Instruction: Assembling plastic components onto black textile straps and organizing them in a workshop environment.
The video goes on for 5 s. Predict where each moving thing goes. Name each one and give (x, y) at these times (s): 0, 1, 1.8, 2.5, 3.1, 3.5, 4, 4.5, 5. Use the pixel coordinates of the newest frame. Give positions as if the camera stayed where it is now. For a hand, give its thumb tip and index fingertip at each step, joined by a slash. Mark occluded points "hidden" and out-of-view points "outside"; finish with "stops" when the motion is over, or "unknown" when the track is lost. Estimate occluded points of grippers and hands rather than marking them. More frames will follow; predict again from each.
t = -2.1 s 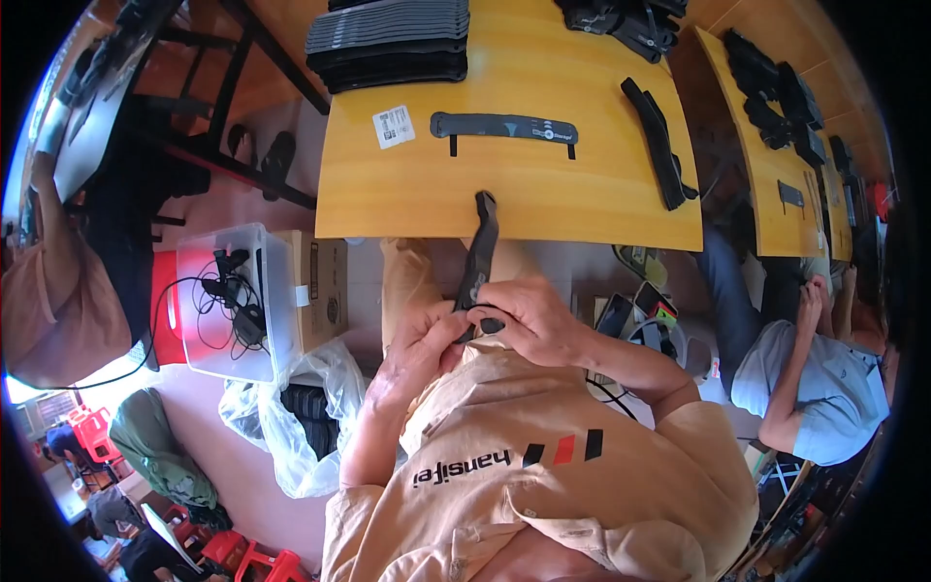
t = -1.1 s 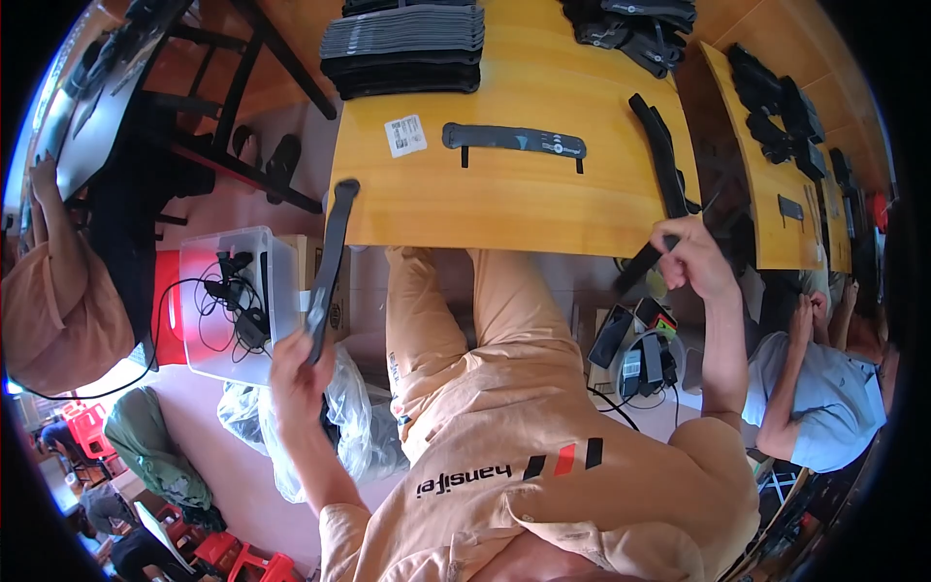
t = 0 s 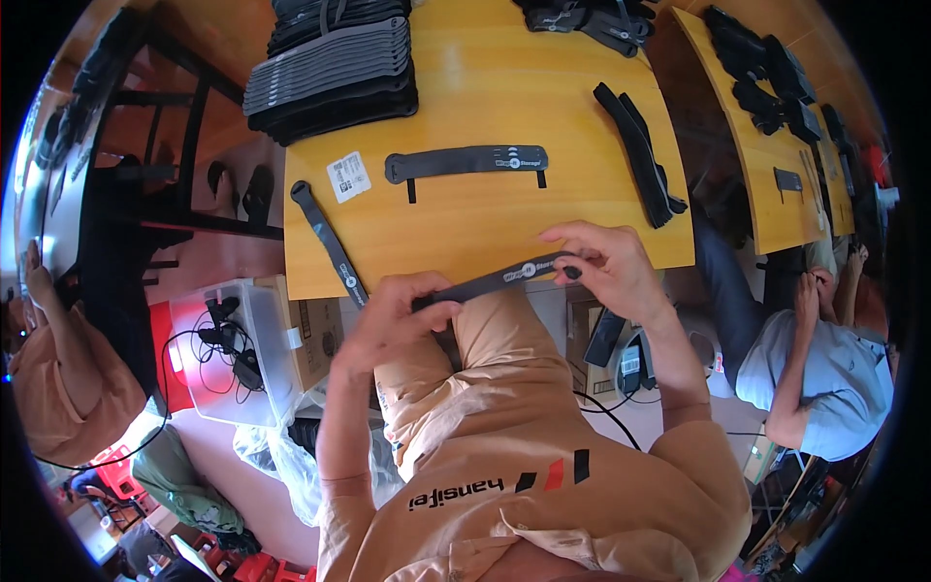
dark strap with white logo: (492, 281) (467, 176) (469, 175) (470, 176) (469, 176) (469, 174) (468, 175) (468, 173) (471, 165)
left hand: (456, 308)/(455, 304) (392, 182)/(389, 186) (393, 180)/(390, 185) (394, 179)/(389, 187) (395, 180)/(390, 187) (394, 179)/(389, 187) (394, 179)/(386, 188) (394, 177)/(375, 174) (475, 207)/(450, 152)
right hand: (565, 262)/(548, 241) (553, 183)/(545, 171) (552, 179)/(555, 165) (550, 176)/(557, 164) (549, 175)/(555, 164) (549, 173)/(556, 164) (547, 173)/(555, 164) (546, 172)/(552, 169) (518, 194)/(520, 157)

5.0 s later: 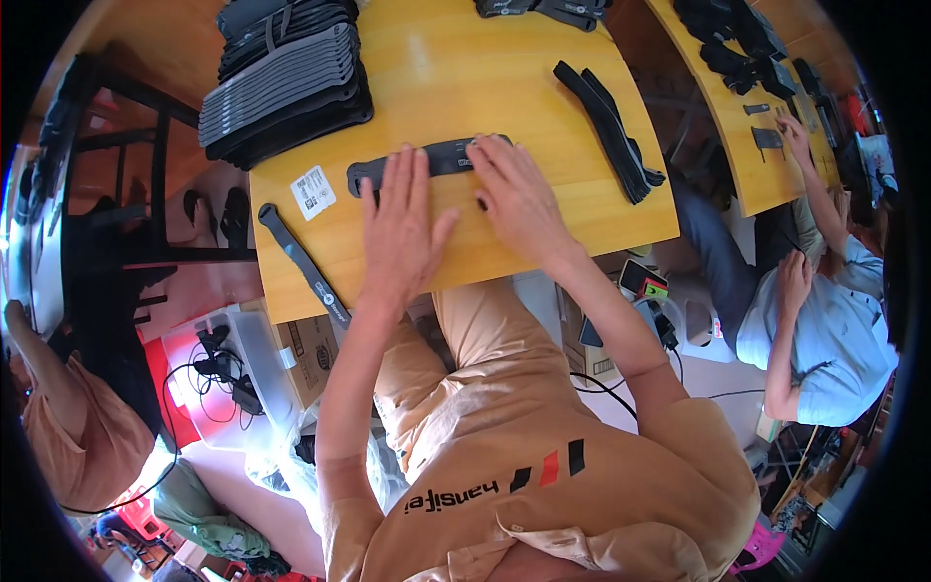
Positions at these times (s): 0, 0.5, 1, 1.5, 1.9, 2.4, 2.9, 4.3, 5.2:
bunch of dark hook-and-loop straps: (303, 262) (303, 262) (303, 262) (301, 252) (327, 274) (354, 294) (352, 294) (354, 294) (338, 299)
left hand: (446, 206)/(413, 154) (477, 214)/(434, 155) (456, 213)/(419, 163) (333, 361)/(346, 348) (344, 336)/(371, 317) (385, 329)/(403, 315) (407, 333)/(409, 313) (410, 331)/(412, 314) (417, 328)/(409, 312)
right hand: (488, 187)/(486, 149) (471, 203)/(471, 153) (470, 199)/(459, 151) (358, 320)/(328, 294) (383, 341)/(358, 323) (442, 331)/(426, 319) (440, 342)/(431, 337) (445, 337)/(433, 332) (448, 340)/(434, 331)

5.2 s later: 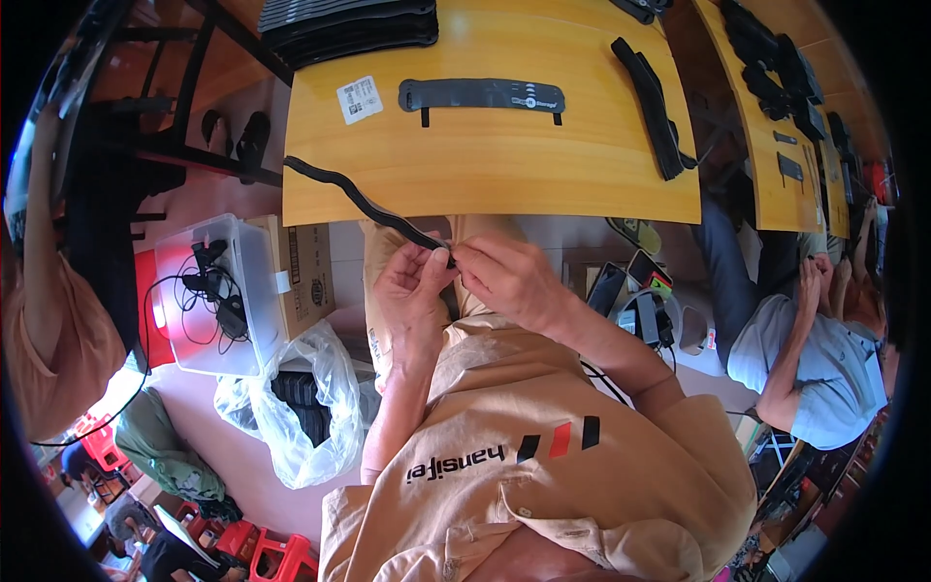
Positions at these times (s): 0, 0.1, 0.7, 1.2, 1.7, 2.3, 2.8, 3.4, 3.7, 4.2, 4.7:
bunch of dark hook-and-loop straps: (364, 205) (363, 209) (363, 211) (374, 217) (384, 198) (392, 190) (406, 184) (408, 268) (421, 260) (460, 253) (437, 245)
left hand: (441, 250)/(434, 235) (439, 250)/(433, 234) (441, 250)/(435, 236) (438, 246)/(437, 230) (449, 250)/(446, 230) (447, 252)/(441, 270) (434, 254)/(439, 274) (413, 359)/(408, 377) (420, 356)/(411, 375) (437, 327)/(435, 343) (424, 304)/(433, 347)
right hand: (471, 269)/(460, 254) (470, 269)/(459, 254) (477, 267)/(460, 251) (467, 260)/(468, 251) (465, 261)/(465, 248) (460, 253)/(457, 247) (452, 257)/(454, 246) (440, 368)/(447, 336) (443, 371)/(453, 352) (452, 343)/(456, 344) (432, 327)/(455, 317)

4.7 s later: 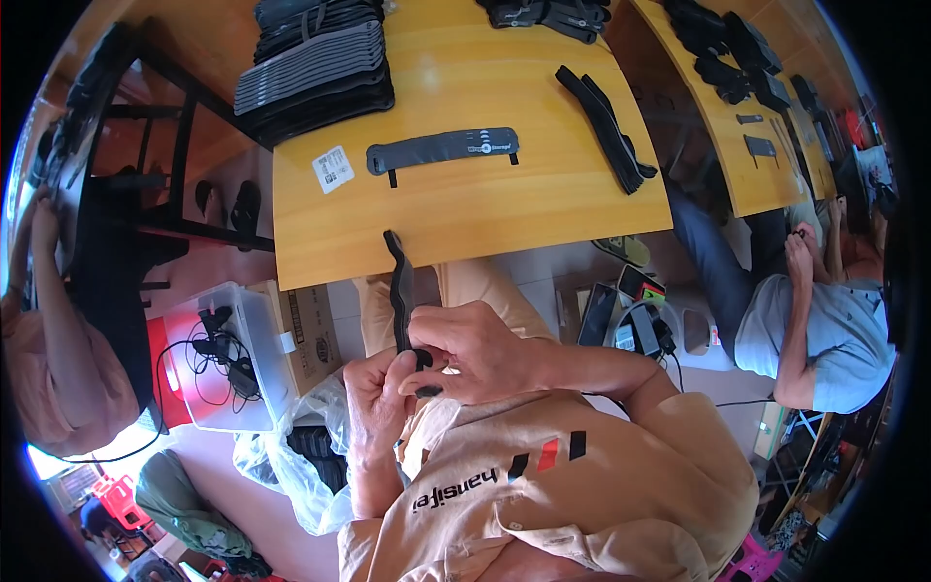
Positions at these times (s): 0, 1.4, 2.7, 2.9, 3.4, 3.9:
bunch of dark hook-and-loop straps: (400, 297) (228, 340) (317, 211) stops
dark strap with white logo: hidden (550, 284) (465, 222) (453, 183) (448, 171) (449, 168)
left hand: (404, 349)/(420, 386) (205, 420)/(227, 440) (397, 246)/(400, 249) (385, 200)/(386, 205) (376, 181)/(370, 186) (375, 179)/(370, 184)
right hand: (415, 369)/(435, 357) (594, 243)/(592, 255) (542, 201)/(535, 191) (533, 175)/(529, 167) (519, 165)/(519, 153) (523, 164)/(523, 153)

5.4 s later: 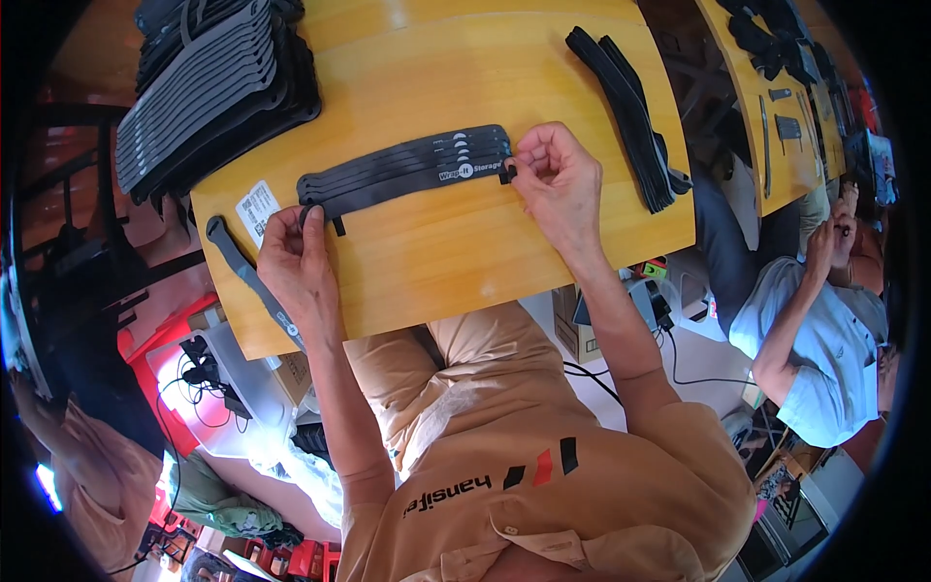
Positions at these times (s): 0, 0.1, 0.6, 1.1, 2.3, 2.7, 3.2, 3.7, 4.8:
bunch of dark hook-and-loop straps: (255, 282) (255, 282) (255, 282) (255, 282) (255, 282) (255, 282) (255, 282) (288, 292) (303, 311)
left hand: (314, 210)/(312, 216) (314, 210)/(311, 215) (314, 209)/(312, 214) (317, 205)/(310, 211) (337, 227)/(299, 198) (448, 213)/(392, 146) (284, 361)/(282, 342) (316, 361)/(337, 340) (392, 351)/(381, 337)
right hand: (512, 164)/(521, 151) (512, 162)/(521, 151) (510, 162)/(522, 153) (512, 161)/(523, 153) (505, 170)/(509, 143) (453, 213)/(449, 145) (393, 305)/(362, 276) (353, 355)/(325, 351) (419, 365)/(412, 363)

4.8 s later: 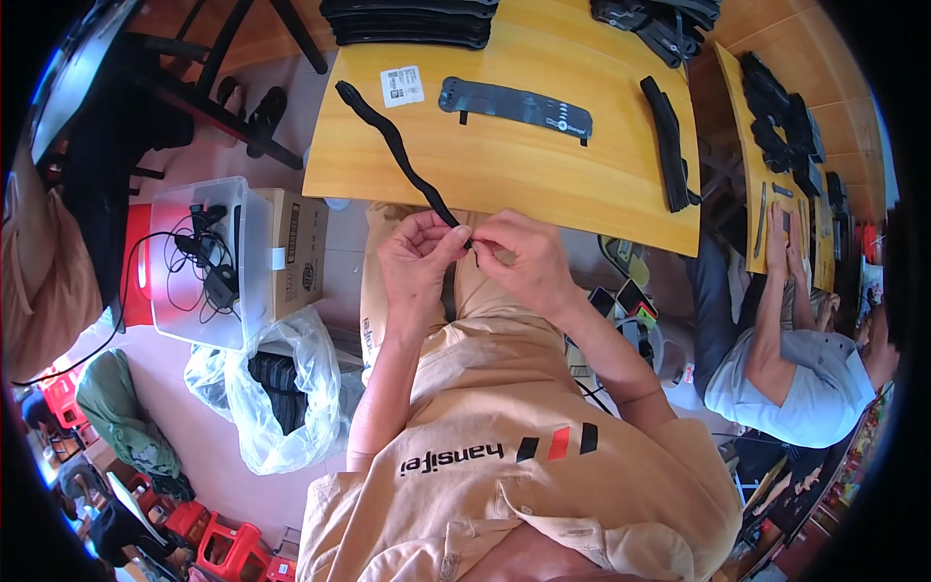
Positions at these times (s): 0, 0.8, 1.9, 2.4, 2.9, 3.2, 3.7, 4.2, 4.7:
bunch of dark hook-and-loop straps: (403, 162) (407, 172) (413, 173) (410, 171) (399, 180) (400, 177) (425, 198) (421, 192) (444, 195)
left hand: (463, 227)/(453, 217) (458, 227)/(455, 223) (455, 237)/(449, 256) (448, 242)/(446, 259) (433, 250)/(430, 271) (439, 257)/(431, 276) (450, 266)/(443, 298) stops
right hand: (482, 246)/(479, 240) (490, 244)/(485, 236) (470, 241)/(468, 235) (465, 244)/(464, 237) (451, 261)/(457, 246) (456, 265)/(464, 259) (481, 263)/(476, 254) (477, 275)/(480, 268) (485, 265)/(488, 275)

